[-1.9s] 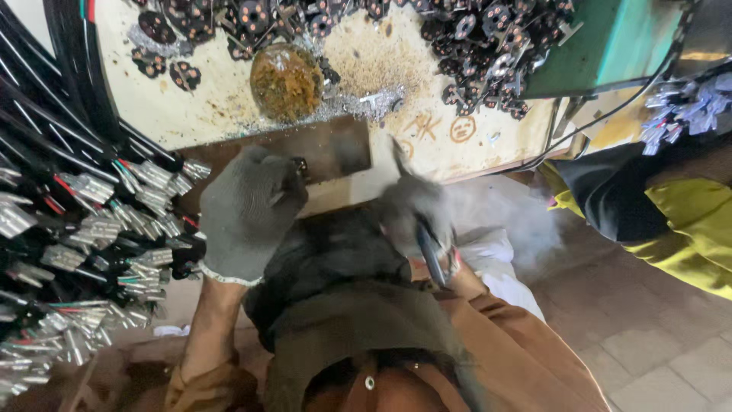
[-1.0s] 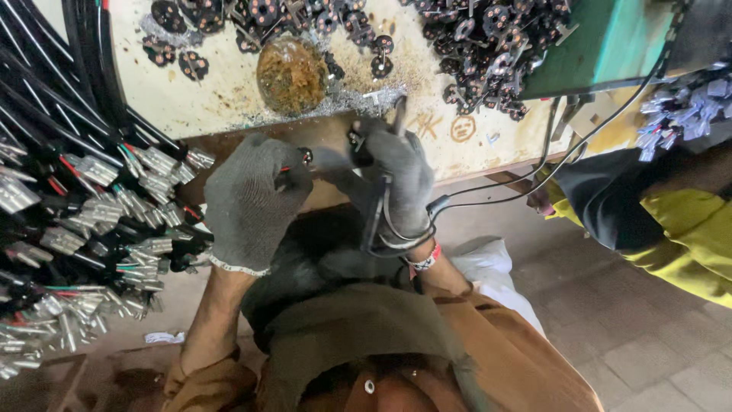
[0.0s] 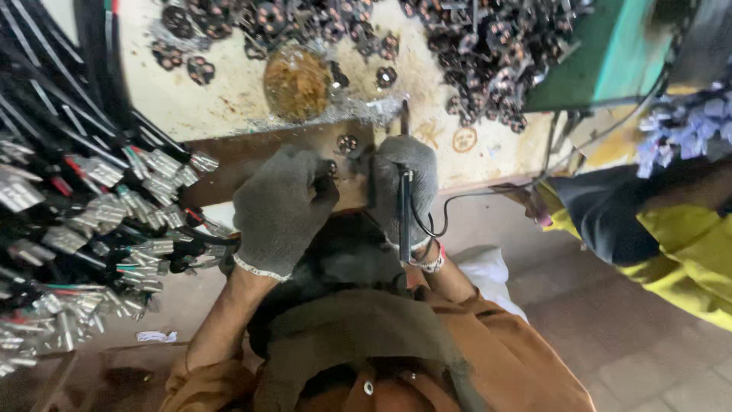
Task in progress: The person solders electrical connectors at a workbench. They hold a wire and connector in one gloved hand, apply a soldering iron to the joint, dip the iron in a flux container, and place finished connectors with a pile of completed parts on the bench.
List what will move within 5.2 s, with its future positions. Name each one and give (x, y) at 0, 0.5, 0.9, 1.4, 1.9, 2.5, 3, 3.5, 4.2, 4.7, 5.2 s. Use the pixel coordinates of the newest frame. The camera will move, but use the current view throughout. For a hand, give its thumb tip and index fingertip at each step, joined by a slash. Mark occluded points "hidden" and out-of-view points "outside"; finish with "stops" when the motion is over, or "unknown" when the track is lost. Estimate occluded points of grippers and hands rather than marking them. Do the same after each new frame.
blue-handled soldering iron: (405, 183) (387, 178) (423, 184) (386, 202) (393, 198) (399, 234) (435, 204) (402, 213) stops
round black connector: (347, 144) (346, 130) (351, 131) (336, 145) (330, 148) (336, 143) stops
black cable with coloured wire ends: (297, 196) (306, 203) (314, 211) hidden hidden hidden hidden hidden hidden hidden hidden
black cable with coloured wire ends: hidden hidden hidden hidden hidden hidden (307, 212) (288, 222) (293, 223) stops
left hand: (328, 183)/(319, 177) (329, 181)/(316, 174) (294, 213)/(292, 191) (173, 95)/(124, 29) (48, 103)/outside (263, 200)/(268, 178) (295, 232)/(296, 221) (303, 222)/(300, 215) (313, 252)/(305, 226) (316, 238)/(301, 207) (315, 220)/(311, 213)
right hand: (350, 182)/(367, 172) (340, 161)/(353, 138) (376, 161)/(403, 144) (348, 182)/(374, 167) (353, 173)/(363, 165) (360, 193)/(354, 200) (393, 180)/(400, 169) (367, 195)/(376, 172) (349, 191)/(353, 186) (345, 195)/(346, 186) (371, 193)/(368, 191)

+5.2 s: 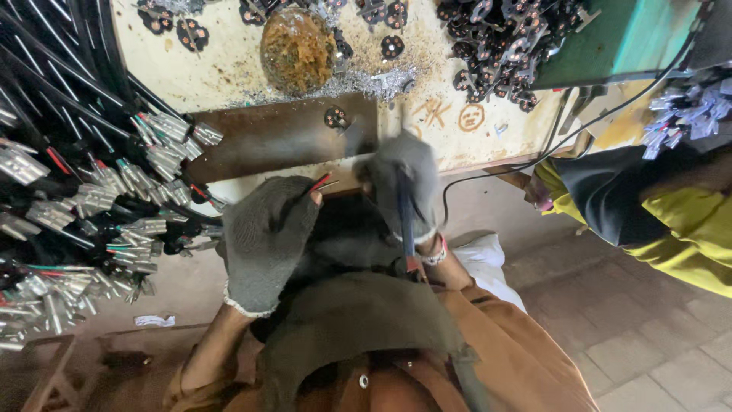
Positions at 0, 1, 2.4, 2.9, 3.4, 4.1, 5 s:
blue-handled soldering iron: (405, 189) (402, 199) (409, 177) (385, 162) (365, 177) (373, 204) (383, 196)
round black connector: (336, 118) (336, 118) (336, 118) (329, 124) (319, 134) stops
black cable with coloured wire ends: (292, 200) (306, 191) (283, 167) (280, 156) (292, 158) (302, 165) (306, 167)
left hand: (313, 199)/(308, 193) (311, 197)/(313, 190) (298, 152)/(287, 143) (298, 137)/(283, 130) (306, 154)/(300, 138) (315, 160)/(306, 145) (320, 162)/(314, 149)
right hand: (371, 173)/(367, 172) (342, 198)/(350, 181) (349, 143)/(364, 140) (332, 156)/(364, 130) (332, 164)/(351, 144) (352, 207)/(353, 183) (350, 190)/(348, 174)

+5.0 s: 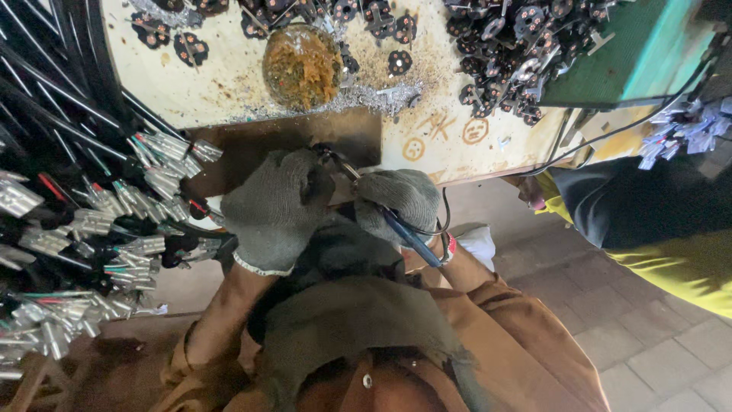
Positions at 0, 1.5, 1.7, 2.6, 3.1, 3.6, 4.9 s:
blue-handled soldering iron: (385, 209) (404, 167) (400, 165) (354, 210) (406, 200) (406, 197) (411, 186)
round black connector: (321, 151) (332, 157) (332, 155) (332, 147) (336, 149) (320, 154) (331, 158)
black cable with coloured wire ends: (308, 180) (318, 184) (317, 187) (311, 168) (312, 182) (308, 190) (322, 187)
left hand: (323, 174)/(316, 162) (337, 183)/(323, 167) (335, 176)/(320, 165) (324, 157)/(315, 157) (333, 180)/(319, 158) (323, 196)/(326, 183) (333, 185)/(333, 177)
right hand: (352, 202)/(351, 187) (361, 156)/(380, 140) (353, 161)/(370, 128) (342, 207)/(343, 190) (347, 182)/(355, 174) (343, 188)/(352, 183) (353, 182)/(383, 154)

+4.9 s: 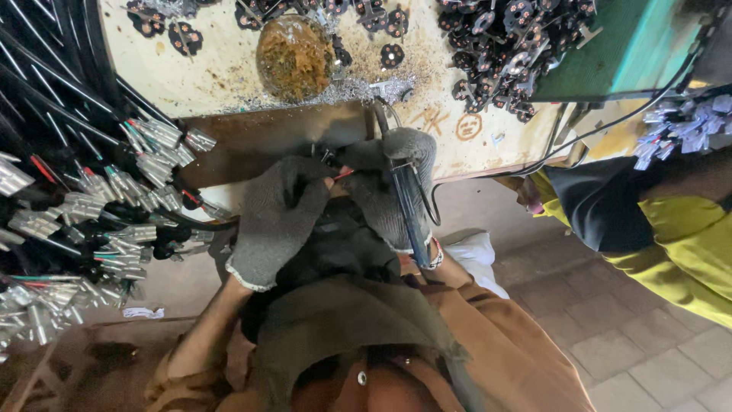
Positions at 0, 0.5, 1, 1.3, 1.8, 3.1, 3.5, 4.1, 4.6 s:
blue-handled soldering iron: (404, 183) (404, 186) (407, 180) (371, 192) (375, 187) (368, 219) (364, 214) (364, 217) (425, 187)
round black connector: (324, 154) (323, 152) (214, 82) (326, 153) (325, 147) (325, 154) stops
black cable with coloured wire ends: (315, 183) (311, 178) (217, 134) (316, 184) (307, 170) (307, 178) stops
left hand: (325, 181)/(326, 174) (320, 168)/(315, 161) (266, 118)/(252, 112) (322, 188)/(315, 177) (317, 166)/(313, 153) (318, 171)/(316, 154) (316, 174)/(313, 156) (319, 178)/(316, 154) (312, 168)/(312, 155)
right hand: (346, 180)/(375, 151) (350, 174)/(371, 163) (357, 165)/(365, 142) (340, 190)/(354, 166) (336, 176)/(350, 144) (346, 212)/(351, 196) (344, 219)/(348, 200) (344, 216)/(343, 201) (368, 191)/(375, 178)

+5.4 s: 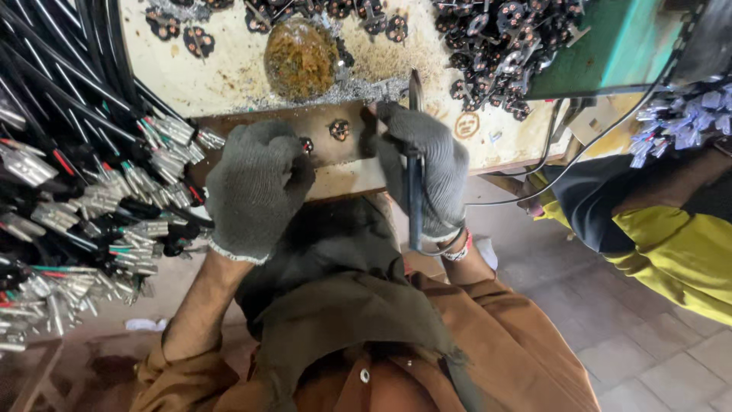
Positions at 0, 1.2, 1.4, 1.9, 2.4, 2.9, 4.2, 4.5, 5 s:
blue-handled soldering iron: (413, 162) (417, 172) (373, 180) (371, 168) (434, 157) (425, 160) (395, 195) (399, 197) (395, 208)
round black connector: (307, 145) (329, 159) hidden hidden hidden hidden hidden hidden hidden
black cable with coloured wire ends: (292, 175) (318, 187) (319, 188) (295, 170) hidden hidden hidden hidden hidden
black cable with coloured wire ends: hidden hidden hidden hidden hidden hidden (308, 213) (310, 193) (308, 199)
left hand: (305, 162)/(297, 154) (325, 177)/(317, 170) (324, 192)/(315, 169) (297, 191)/(282, 170) (361, 68)/(350, 57) (58, 128)/(36, 123) (316, 211)/(312, 196) (313, 201)/(311, 181) (311, 203)/(314, 192)
right hand: (369, 149)/(391, 128) (371, 164)/(369, 168) (344, 155)/(354, 153) (334, 152)/(358, 138) (393, 141)/(423, 126) (414, 152)/(414, 120) (336, 202)/(358, 165) (335, 198)/(373, 172) (335, 200)/(358, 169)

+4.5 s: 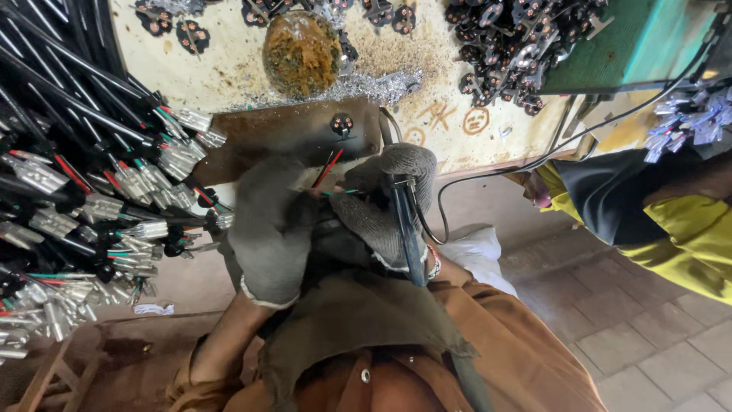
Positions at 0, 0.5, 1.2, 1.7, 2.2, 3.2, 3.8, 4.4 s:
blue-handled soldering iron: (403, 197) (399, 208) (411, 207) (395, 175) (400, 189) (382, 210) (388, 201) (380, 206)
round black connector: (342, 124) (342, 124) (342, 124) (344, 130) (326, 142) stops
black cable with coloured wire ends: (311, 192) (309, 199) (320, 193) (292, 167) (304, 169) (316, 176) stops
left hand: (314, 200)/(312, 180) (312, 203)/(315, 192) (331, 186)/(322, 181) (302, 145)/(292, 142) (318, 161)/(314, 155) (327, 175)/(323, 158) (324, 166)/(323, 153) (326, 175)/(322, 158)
right hand: (337, 197)/(376, 171) (337, 200)/(361, 169) (345, 185)/(359, 176) (352, 149)/(367, 128) (365, 180)/(377, 168) (358, 209)/(359, 193) (365, 192)/(372, 182) (358, 206)/(353, 191)

